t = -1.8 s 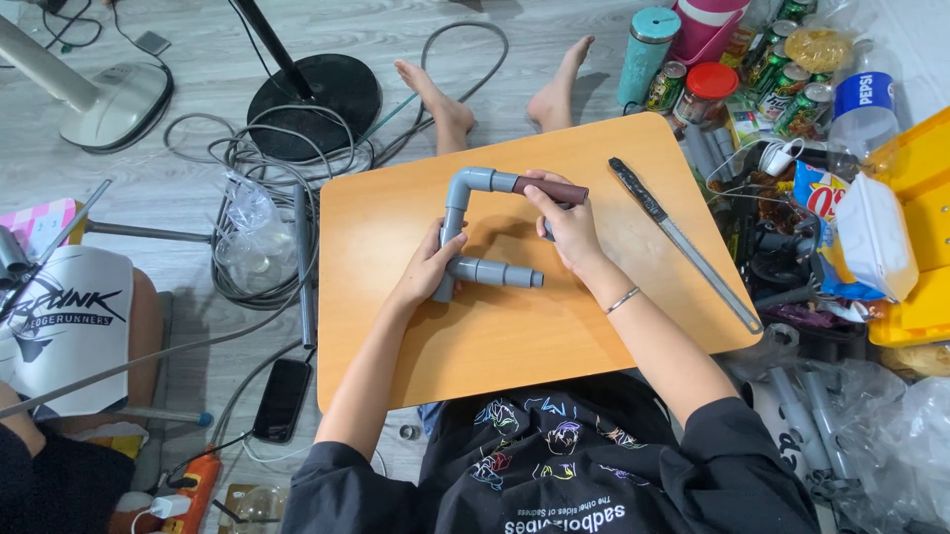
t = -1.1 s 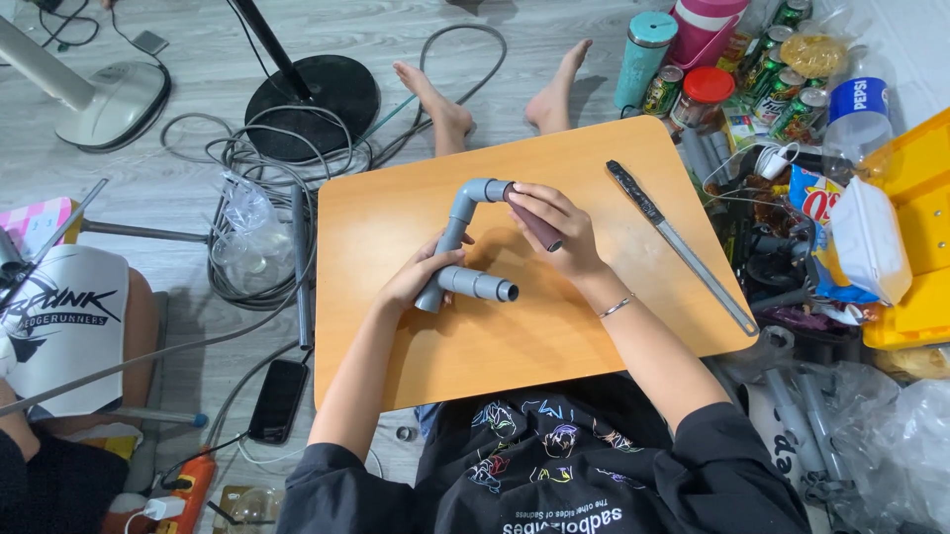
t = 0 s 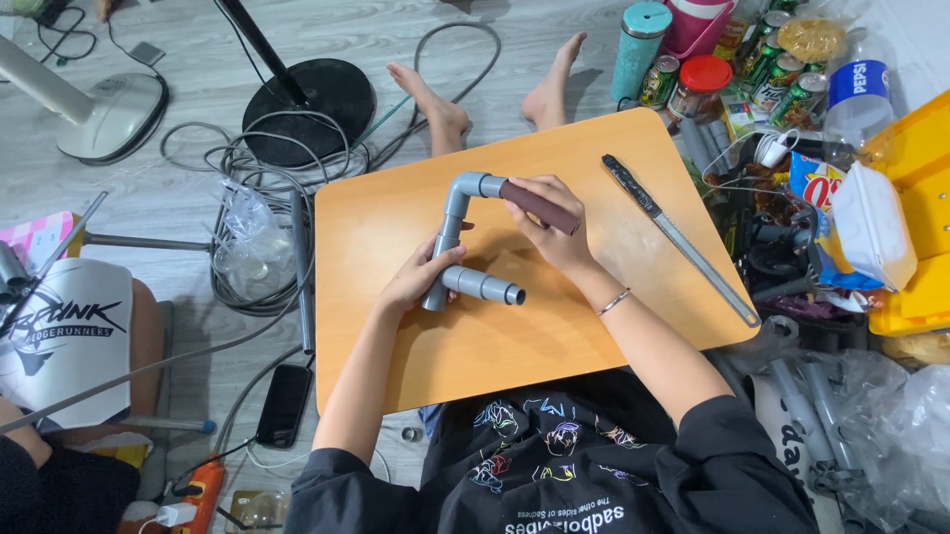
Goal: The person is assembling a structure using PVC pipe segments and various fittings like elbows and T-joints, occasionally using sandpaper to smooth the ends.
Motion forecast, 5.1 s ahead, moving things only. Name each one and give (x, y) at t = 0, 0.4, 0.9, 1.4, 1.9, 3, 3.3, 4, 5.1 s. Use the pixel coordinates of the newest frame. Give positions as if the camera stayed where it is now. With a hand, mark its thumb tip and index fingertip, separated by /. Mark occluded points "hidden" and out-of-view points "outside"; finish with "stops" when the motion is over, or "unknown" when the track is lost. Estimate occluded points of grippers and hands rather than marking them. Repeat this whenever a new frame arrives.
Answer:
gray F-shaped PVC pipe assembly: (448, 239) (444, 228) (421, 213) (437, 226) (450, 238) (464, 240) (460, 268) (450, 274) (441, 278)
rolled maroon sandpaper: (539, 206) (558, 181) (542, 189) (550, 190) (543, 197) (548, 196) (536, 203) (527, 210) (529, 200)
short gray PVC pipe piece: hidden (559, 216) (557, 222) (555, 228) hidden hidden hidden hidden (545, 234)
left hand: (468, 246)/(461, 223) (452, 232)/(453, 220) (429, 210)/(429, 209) (447, 236)/(451, 206) (459, 247)/(467, 233) (473, 256)/(475, 215) (447, 224)/(472, 224) (441, 223)/(452, 220) (446, 235)/(440, 213)
right hand: (508, 201)/(511, 178) (537, 172)/(527, 178) (524, 194)/(523, 185) (528, 186)/(517, 172) (514, 198)/(519, 171) (520, 191)/(524, 177) (510, 201)/(506, 193) (493, 218)/(498, 195) (518, 184)/(507, 203)

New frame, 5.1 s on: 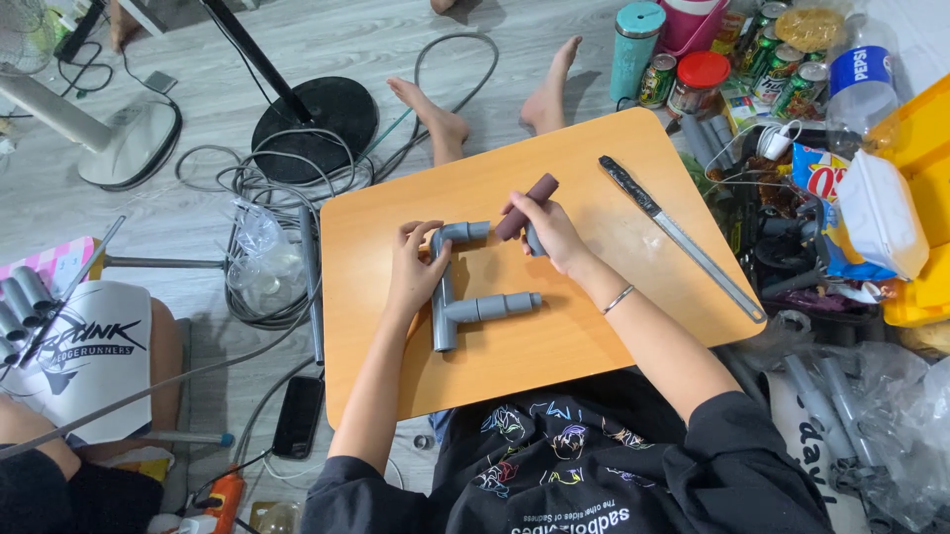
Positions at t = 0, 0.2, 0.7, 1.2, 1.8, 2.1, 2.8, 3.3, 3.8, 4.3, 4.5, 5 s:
rolled maroon sandpaper: (527, 206) (503, 236) (463, 224) (469, 236) (460, 255) (472, 264) (479, 247) (482, 253) (477, 253) stops
short gray PVC pipe piece: (534, 240) (527, 242) (508, 246) (479, 269) stops
left hand: (449, 246)/(442, 224) (490, 280)/(471, 222) (460, 240)/(456, 216) (453, 242)/(454, 221) (448, 240)/(457, 228) (460, 249)/(471, 234) (474, 255)/(465, 244) (481, 260)/(473, 253) (474, 257)/(467, 254) (472, 254)/(469, 254) stops
right hand: (515, 191)/(506, 211) (490, 229)/(494, 230) (476, 256)/(479, 235) (482, 248)/(471, 231) (474, 297)/(463, 208) (483, 318)/(461, 217) (484, 288)/(472, 204) stops

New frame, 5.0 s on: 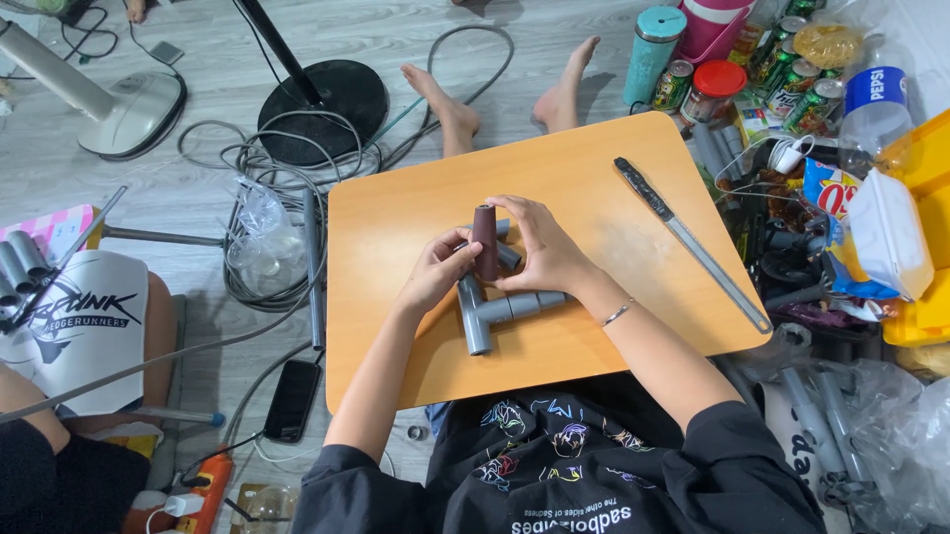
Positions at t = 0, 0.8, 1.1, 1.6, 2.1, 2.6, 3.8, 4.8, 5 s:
rolled maroon sandpaper: (484, 243) (479, 238) (481, 239) (487, 245) (482, 247) (481, 248) (491, 243) (538, 194) (539, 205)
left hand: (477, 245)/(476, 243) (470, 238)/(467, 240) (467, 236)/(469, 234) (469, 238)/(470, 233) (467, 238)/(461, 244) (465, 237)/(457, 243) (478, 246)/(486, 232) (479, 235)/(449, 195) (482, 241)/(466, 212)
right hand: (496, 282)/(490, 199) (489, 279)/(488, 195) (493, 282)/(491, 195) (490, 283)/(487, 197) (488, 288)/(484, 203) (484, 290)/(483, 204) (485, 281)/(487, 196) (527, 192)/(527, 176) (533, 213)/(534, 200)

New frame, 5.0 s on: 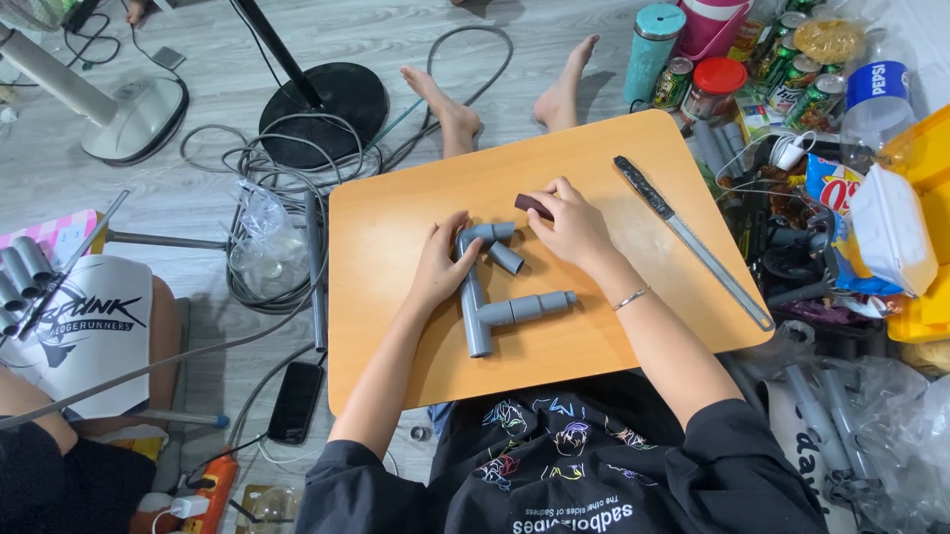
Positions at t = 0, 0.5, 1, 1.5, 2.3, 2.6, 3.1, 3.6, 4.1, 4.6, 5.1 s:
gray F-shaped PVC pipe assembly: (471, 289) (449, 285) (435, 285) stops
rolled maroon sandpaper: (536, 206) (517, 226) (514, 228) (510, 226) (514, 234) (513, 237) (514, 238) (512, 241) (513, 236) stops
left hand: (480, 243)/(463, 215) (458, 233)/(452, 210) (442, 227)/(442, 205) (434, 225)/(437, 203) (447, 231)/(450, 208) (447, 232)/(452, 211) (447, 233)/(452, 211) (448, 233)/(453, 214) (446, 233)/(451, 212) stops
right hand: (530, 214)/(531, 201) (511, 233)/(507, 220) (502, 236)/(497, 217) (494, 231)/(485, 212) (499, 226)/(502, 220) (502, 227)/(504, 222) (502, 232)/(503, 226) (499, 235)/(500, 229) (497, 232)/(499, 225) (492, 245)/(493, 226) (500, 240)/(490, 225)

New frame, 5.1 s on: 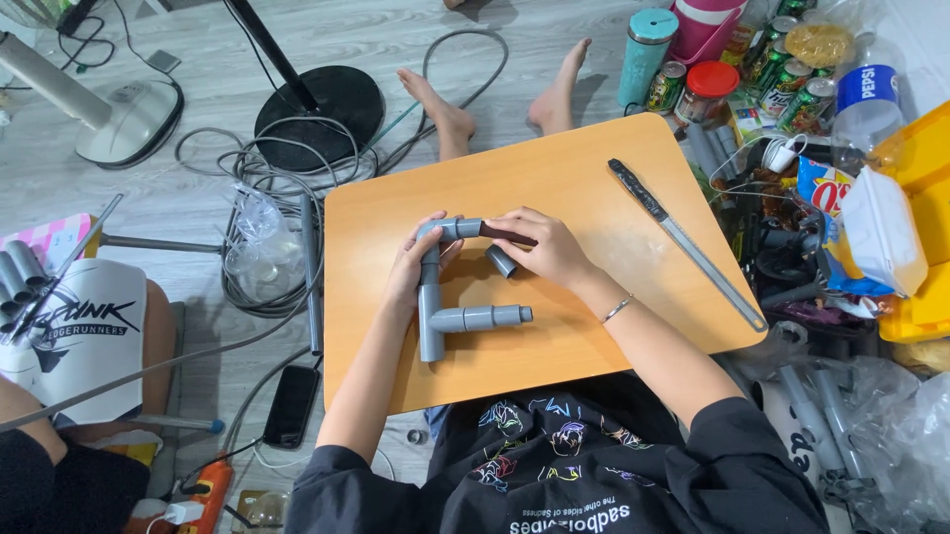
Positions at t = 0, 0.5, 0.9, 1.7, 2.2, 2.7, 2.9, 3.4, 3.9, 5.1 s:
rolled maroon sandpaper: (509, 234) (507, 231) (508, 225) (493, 230) (495, 230) (501, 237) (501, 236) (498, 210) (490, 217) (490, 228)
left hand: (436, 230)/(440, 212) (440, 231)/(445, 213) (431, 230)/(436, 211) (439, 229)/(445, 215) (441, 230)/(445, 215) (450, 231)/(453, 220) (451, 232)/(453, 220) (426, 222)/(429, 211) (422, 220)/(424, 211) (418, 219)/(421, 210)
right hand: (496, 241)/(486, 226) (490, 238)/(493, 213) (538, 184)/(520, 179) (483, 246)/(483, 211) (494, 244)/(489, 223) (486, 253)/(484, 231) (492, 251)/(491, 232) (509, 212)/(510, 195) (498, 231)/(505, 216) (499, 245)/(502, 229)

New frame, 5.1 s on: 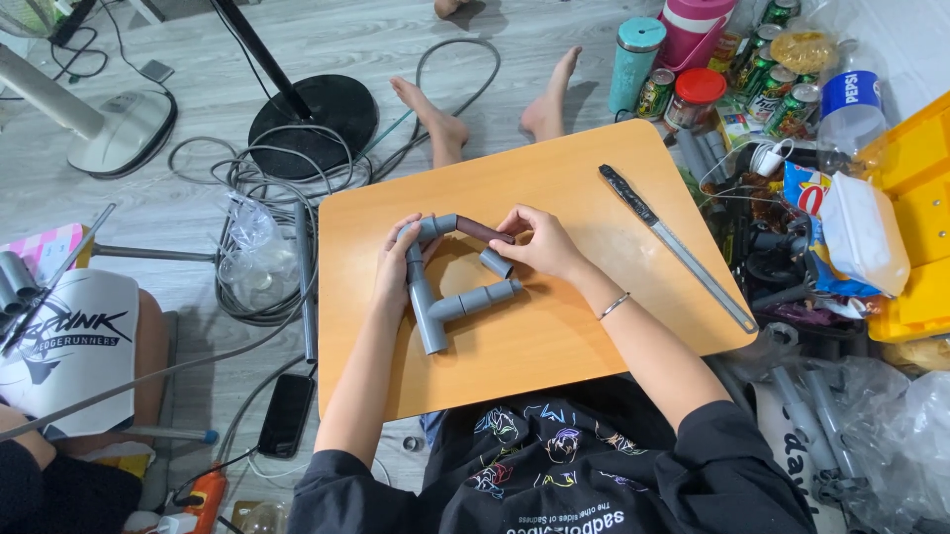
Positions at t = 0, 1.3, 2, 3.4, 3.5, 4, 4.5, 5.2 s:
gray F-shaped PVC pipe assembly: (420, 286) (418, 290) (423, 298) (438, 292) (441, 289) (450, 283) (474, 263) (477, 260)
rolled maroon sandpaper: (485, 231) (494, 225) (503, 239) (511, 223) (512, 220) (519, 218) (535, 207) (539, 206)
left hand: (414, 223)/(417, 215) (414, 228)/(420, 218) (430, 233)/(437, 223) (441, 225)/(445, 214) (458, 227)/(448, 213) (482, 216)/(476, 201) (464, 358)/(426, 291) (340, 340)/(316, 297)
right hand: (495, 249)/(498, 233) (508, 237)/(507, 216) (491, 253)/(485, 229) (504, 229)/(500, 213) (508, 227)/(505, 211) (514, 226)/(505, 202) (524, 209)/(521, 205) (528, 207)/(523, 204)

